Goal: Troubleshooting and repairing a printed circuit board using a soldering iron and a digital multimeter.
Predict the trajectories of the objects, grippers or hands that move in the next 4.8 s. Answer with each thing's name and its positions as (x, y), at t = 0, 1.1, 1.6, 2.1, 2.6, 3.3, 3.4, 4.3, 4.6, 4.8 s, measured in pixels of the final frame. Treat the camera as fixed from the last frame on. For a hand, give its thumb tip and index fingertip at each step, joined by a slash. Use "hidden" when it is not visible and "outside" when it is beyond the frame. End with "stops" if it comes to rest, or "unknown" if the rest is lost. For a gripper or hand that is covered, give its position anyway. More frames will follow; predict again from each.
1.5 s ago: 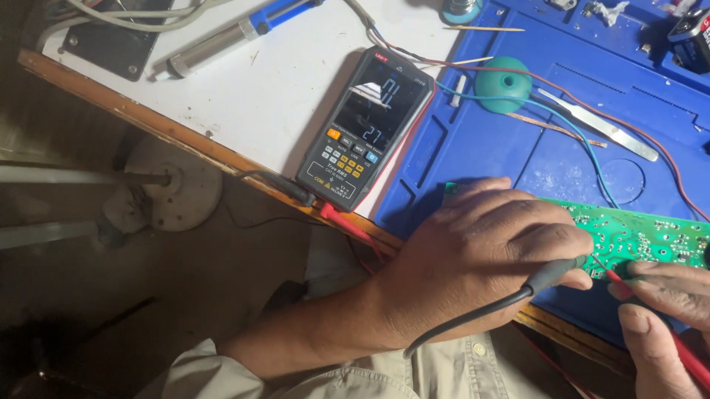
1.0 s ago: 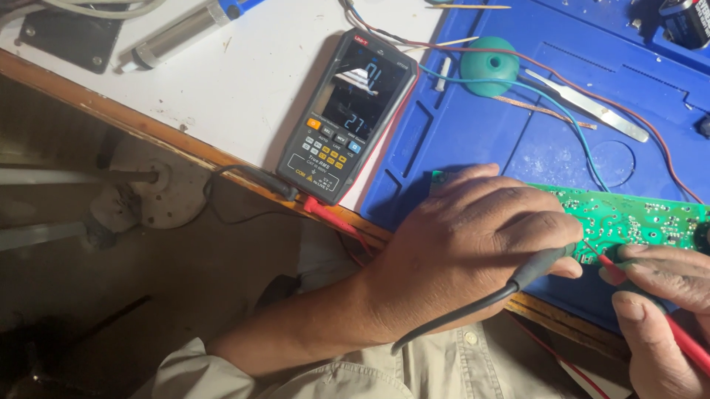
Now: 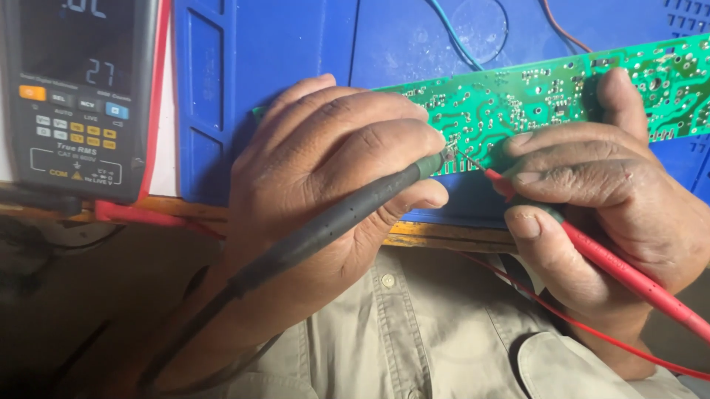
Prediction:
black multimeter probe: (338, 219) (388, 179) (369, 211) (370, 256) (382, 265) (415, 245) (415, 238) (378, 263) (365, 264) (366, 262)
red multimeter probe: (599, 255) (576, 203) (602, 253) (611, 246) (605, 240) (575, 215) (572, 205) (609, 251) (605, 252) (596, 254)
left hand: (443, 188)/(429, 146) (432, 186)/(414, 159) (443, 191)/(425, 161) (461, 196)/(436, 166) (464, 187)/(439, 169) (455, 213)/(434, 175) (454, 205)/(429, 178) (463, 198)/(434, 173) (453, 195)/(433, 167) (452, 206)/(433, 166)
right hand: (519, 203)/(522, 189) (529, 183)/(535, 163) (510, 191)/(520, 185) (527, 193)/(533, 178) (520, 192)/(522, 179) (525, 188)/(518, 161) (526, 181)/(516, 158) (526, 194)/(529, 179) (530, 202)/(532, 192) (523, 208)/(524, 197)

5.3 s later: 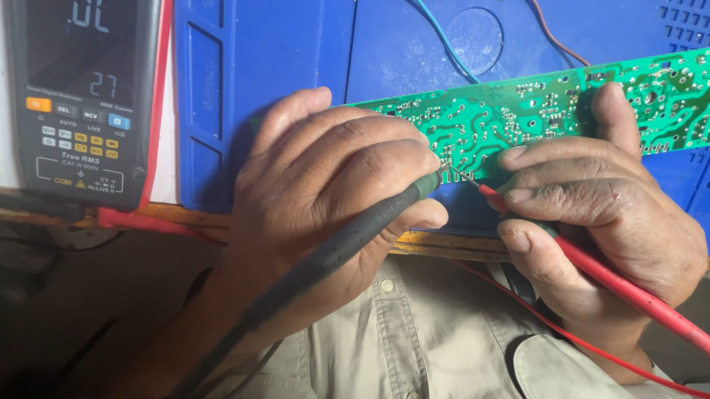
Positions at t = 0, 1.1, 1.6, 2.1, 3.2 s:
black multimeter probe: (342, 246) (377, 299) (396, 307) (402, 302) (392, 321)
red multimeter probe: (591, 267) (585, 243) (606, 250) (604, 247) (596, 224)
left hand: (447, 205)/(425, 168) (449, 253)/(421, 205) (450, 259)/(436, 211) (453, 255)/(438, 212) (433, 287)/(422, 245)
right hand: (514, 214)/(515, 206) (530, 210)/(525, 187) (523, 206)/(522, 187) (524, 204)/(522, 185) (560, 211)/(539, 172)

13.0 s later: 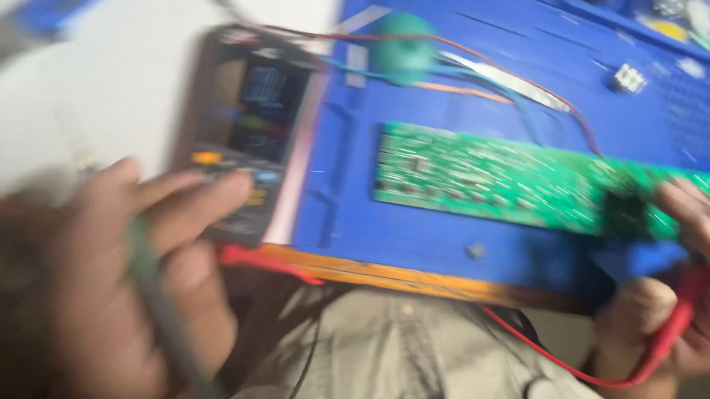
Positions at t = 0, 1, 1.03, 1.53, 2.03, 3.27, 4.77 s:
black multimeter probe: (158, 301) (472, 213) (468, 213) (502, 177) (555, 163) (602, 170) (540, 178)
red multimeter probe: hidden (636, 304) (632, 304) (625, 322) (625, 325) (600, 279) (633, 324)
left hand: (195, 250)/(132, 167) (586, 240)/(541, 200) (586, 239)/(539, 200) (590, 215)/(531, 199) (605, 210)/(536, 203) (598, 204)/(541, 192) (617, 212)/(555, 201)

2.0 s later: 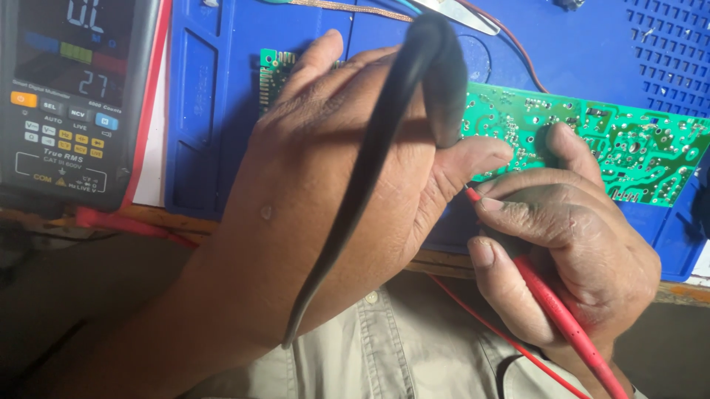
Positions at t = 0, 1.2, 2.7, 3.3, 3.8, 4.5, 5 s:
black multimeter probe: (444, 89) (495, 94) (422, 108) (436, 103) (467, 104) (509, 92) (510, 93)
red multimeter probe: (538, 287) (540, 238) (550, 286) (552, 283) (553, 284) (553, 227) (556, 230)
left hand: (504, 147)/(427, 143) (489, 139)/(438, 131) (507, 147)/(445, 139) (511, 144)/(448, 139) (509, 139)/(454, 118) (479, 144)/(530, 70) (480, 151)/(500, 103)
right hand: (483, 234)/(491, 217) (500, 206)/(498, 187) (488, 228)/(511, 210) (491, 222)/(512, 207) (490, 217)/(508, 208) (509, 192)/(523, 174) unknown

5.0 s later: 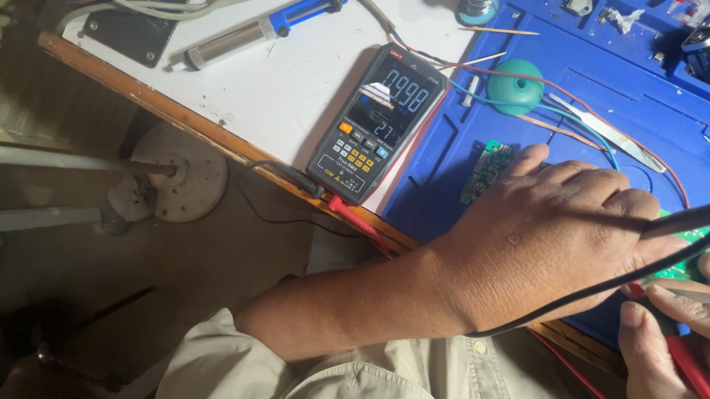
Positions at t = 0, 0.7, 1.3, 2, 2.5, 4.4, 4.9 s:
black multimeter probe: (679, 222) (683, 225) (680, 231) (539, 189) hidden (556, 235) (536, 249)
red multimeter probe: (679, 356) (685, 360) (688, 363) outside outside hidden hidden
long green circuit board: (649, 233) (649, 233) (649, 233) (632, 237) hidden (666, 152) (661, 152)
left hand: (638, 257)/(669, 226) (644, 256)/(675, 226) (688, 252)/(612, 235) (634, 238)/(597, 241) unknown

